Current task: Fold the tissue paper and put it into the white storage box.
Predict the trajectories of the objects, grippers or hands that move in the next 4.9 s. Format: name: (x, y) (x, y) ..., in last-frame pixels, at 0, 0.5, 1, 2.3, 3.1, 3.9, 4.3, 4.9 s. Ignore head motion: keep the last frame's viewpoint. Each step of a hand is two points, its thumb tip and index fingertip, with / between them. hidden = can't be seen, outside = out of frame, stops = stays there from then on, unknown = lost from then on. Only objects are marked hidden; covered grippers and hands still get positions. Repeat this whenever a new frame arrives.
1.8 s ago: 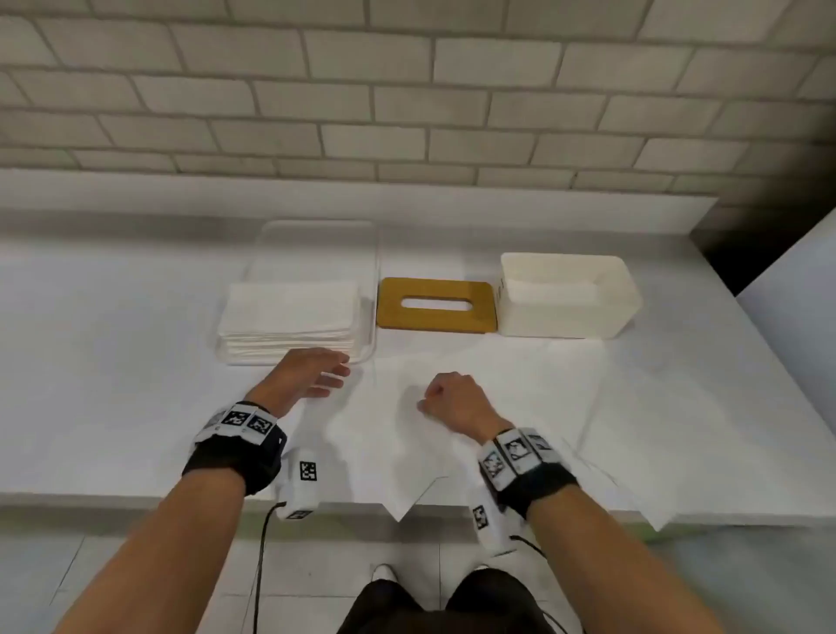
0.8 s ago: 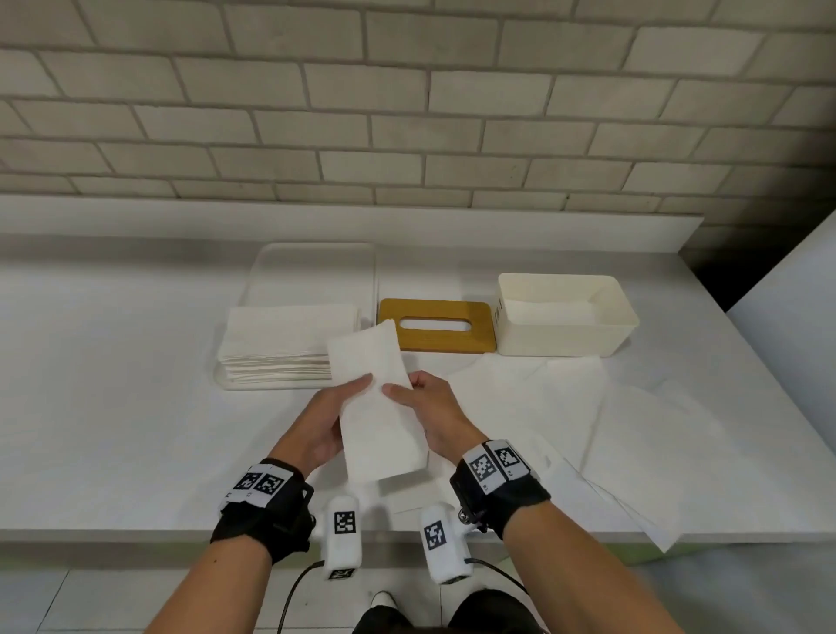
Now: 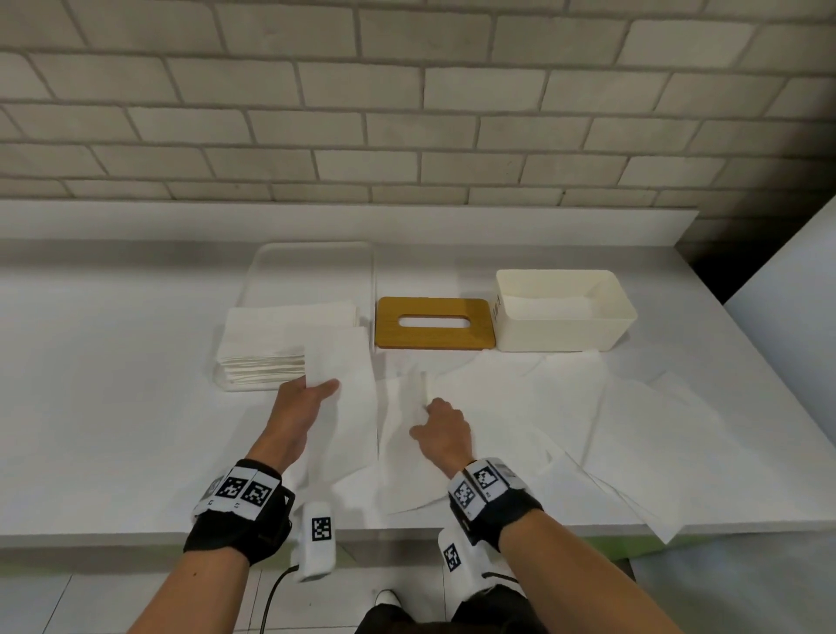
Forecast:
white tissue paper bunch: (341, 399) (393, 392) (352, 401) (381, 368) (388, 397) (390, 404) (390, 398) (393, 397)
left hand: (336, 383)/(334, 374) (365, 354)/(385, 364) (341, 384)/(343, 369) (368, 350)/(375, 337) (347, 409)/(341, 386) (351, 402)/(352, 385) (348, 403)/(340, 371) (345, 396)/(356, 376)
right hand: (419, 424)/(430, 409) (397, 380)/(404, 371) (421, 398)/(412, 371) (426, 329)/(407, 341) (432, 401)/(427, 384) (429, 398)/(420, 380) (437, 396)/(430, 381) (448, 390)/(429, 377)

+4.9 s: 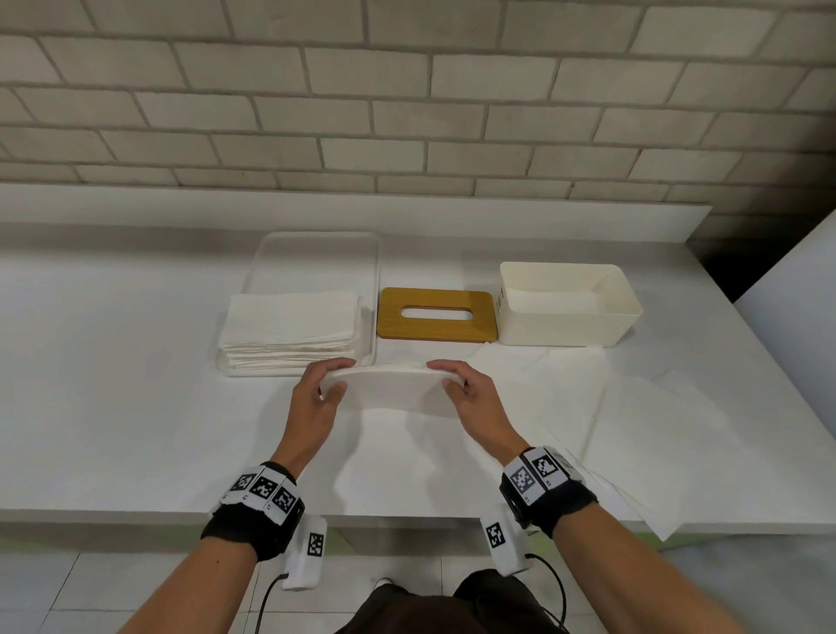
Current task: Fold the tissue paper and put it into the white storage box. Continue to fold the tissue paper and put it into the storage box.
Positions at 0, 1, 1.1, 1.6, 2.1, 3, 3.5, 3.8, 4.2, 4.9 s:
white tissue paper bunch: (392, 386) (389, 386) (389, 387) (488, 296) (564, 281) (563, 301) stops
white tissue paper bunch: hidden hidden hidden hidden hidden hidden (490, 398) (490, 398) (471, 401) (401, 392)
left hand: (344, 384)/(355, 364) (340, 398)/(340, 366) (337, 395)/(338, 369) (433, 292)/(440, 276) (513, 272)/(516, 261) (536, 301)/(527, 296) (477, 298)/(479, 302) (414, 364)/(414, 366) (407, 373)/(407, 374) (399, 362)/(397, 358)
right hand: (447, 381)/(428, 367) (445, 392)/(432, 372) (445, 393)/(431, 377) (548, 296)/(535, 282) (621, 273)/(607, 266) (595, 301)/(589, 302) (535, 343)/(543, 345) (481, 402)/(509, 387) (481, 395)/(494, 379) (494, 376)/(508, 355)

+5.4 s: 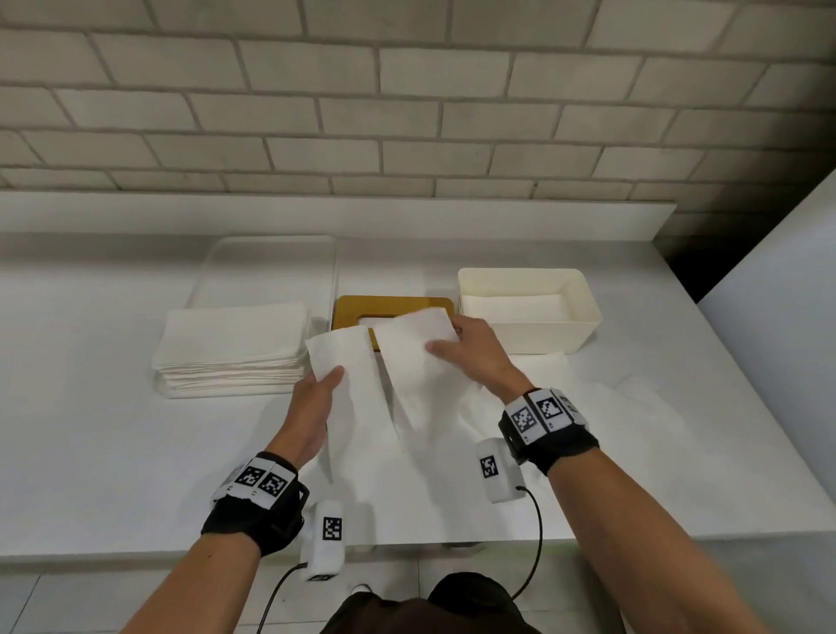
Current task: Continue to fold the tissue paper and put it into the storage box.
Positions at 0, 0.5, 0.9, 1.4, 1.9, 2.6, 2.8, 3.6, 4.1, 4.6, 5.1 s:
white tissue paper bunch: (353, 399) (400, 386) (391, 401) (382, 390) (418, 387) (391, 364) (419, 371) (416, 390) (416, 395) (415, 390) (416, 388)
left hand: (343, 368)/(344, 362) (382, 328)/(408, 336) (386, 378)/(387, 366) (379, 370)/(377, 357) (397, 352)/(409, 347) (381, 351)/(388, 331) (364, 360)/(364, 338) (378, 398)/(373, 369) (383, 410)/(381, 371) (378, 400)/(374, 386) (380, 396)/(378, 371)
right hand: (428, 342)/(430, 333) (400, 341)/(404, 332) (453, 373)/(449, 358) (492, 400)/(491, 393) (413, 360)/(413, 313) (431, 384)/(431, 368) (462, 377)/(463, 361) (460, 393)/(456, 381) (472, 376)/(462, 370) (454, 383)/(450, 382) (453, 394)/(451, 377)

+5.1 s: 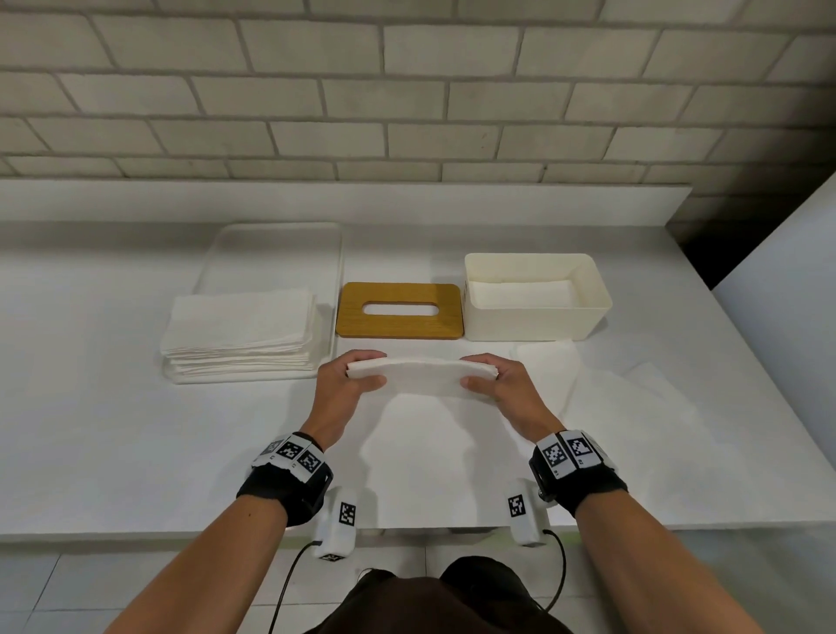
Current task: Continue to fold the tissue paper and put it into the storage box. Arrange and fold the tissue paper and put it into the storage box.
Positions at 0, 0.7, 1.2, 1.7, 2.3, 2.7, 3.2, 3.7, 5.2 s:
white tissue paper bunch: (422, 374) (422, 366) (424, 363) (541, 260) (539, 280) (532, 290) stops
white tissue paper bunch: (551, 375) (551, 375) (551, 375) (551, 375) (551, 375) (551, 375) (551, 375) (548, 373) (472, 361)
left hand: (386, 382)/(383, 356) (380, 378)/(385, 349) (380, 369)/(382, 353) (486, 262)/(485, 253) (490, 276)/(485, 264) (505, 283)/(492, 281) (401, 341)/(403, 344) (449, 358)/(450, 359) (458, 352)/(453, 345)
right hand: (460, 380)/(457, 363) (469, 368)/(458, 354) (473, 368)/(463, 357) (598, 257)/(585, 253) (583, 277)/(580, 271) (562, 279)/(563, 284) (563, 363)/(581, 356) (539, 355)/(547, 341) (606, 375)/(603, 363)

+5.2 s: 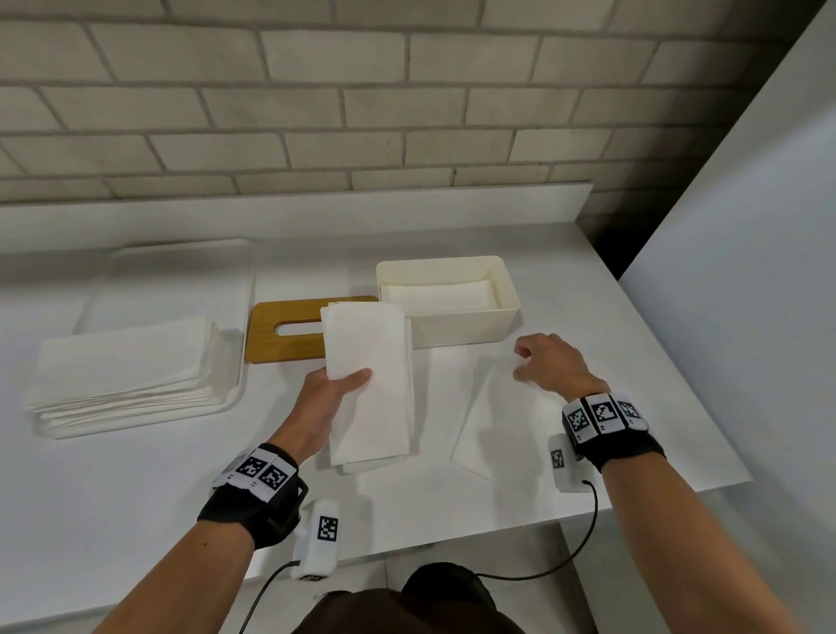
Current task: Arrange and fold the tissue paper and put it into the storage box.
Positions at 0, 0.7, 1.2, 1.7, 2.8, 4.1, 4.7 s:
white tissue paper bunch: (368, 383) (393, 388) (324, 340) (320, 359) (329, 405) (326, 398) (324, 395)
left hand: (368, 370)/(365, 362) (382, 326)/(408, 334) (323, 333)/(332, 315) (300, 351)/(304, 332) (295, 410)/(290, 391) (299, 414)/(284, 383) (286, 400)/(273, 374)
right hand: (520, 374)/(517, 363) (386, 324)/(381, 314) (387, 322)/(385, 319) (375, 370)/(376, 355) (387, 394)/(378, 380) (372, 402)/(369, 386) (379, 390)/(370, 376)

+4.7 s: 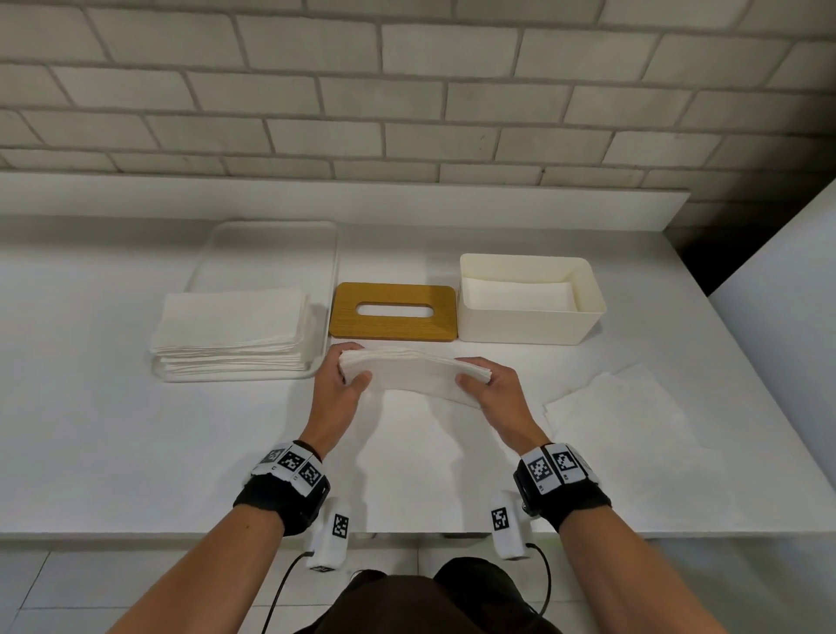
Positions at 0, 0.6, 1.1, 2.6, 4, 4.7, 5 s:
white tissue paper bunch: (414, 373) (414, 374) (411, 380) (419, 349) (415, 431) (412, 401) (399, 382)
left hand: (370, 374)/(363, 348) (364, 378)/(362, 343) (367, 390)/(368, 356) (373, 346)/(374, 334) (377, 405)/(390, 388) (366, 376)/(369, 367) (361, 373)/(367, 358)
right hand: (457, 377)/(452, 362) (458, 387)/(464, 339) (464, 386)/(450, 372) (461, 358)/(458, 349) (463, 355)/(438, 397) (475, 378)/(461, 373) (480, 340)/(450, 354)

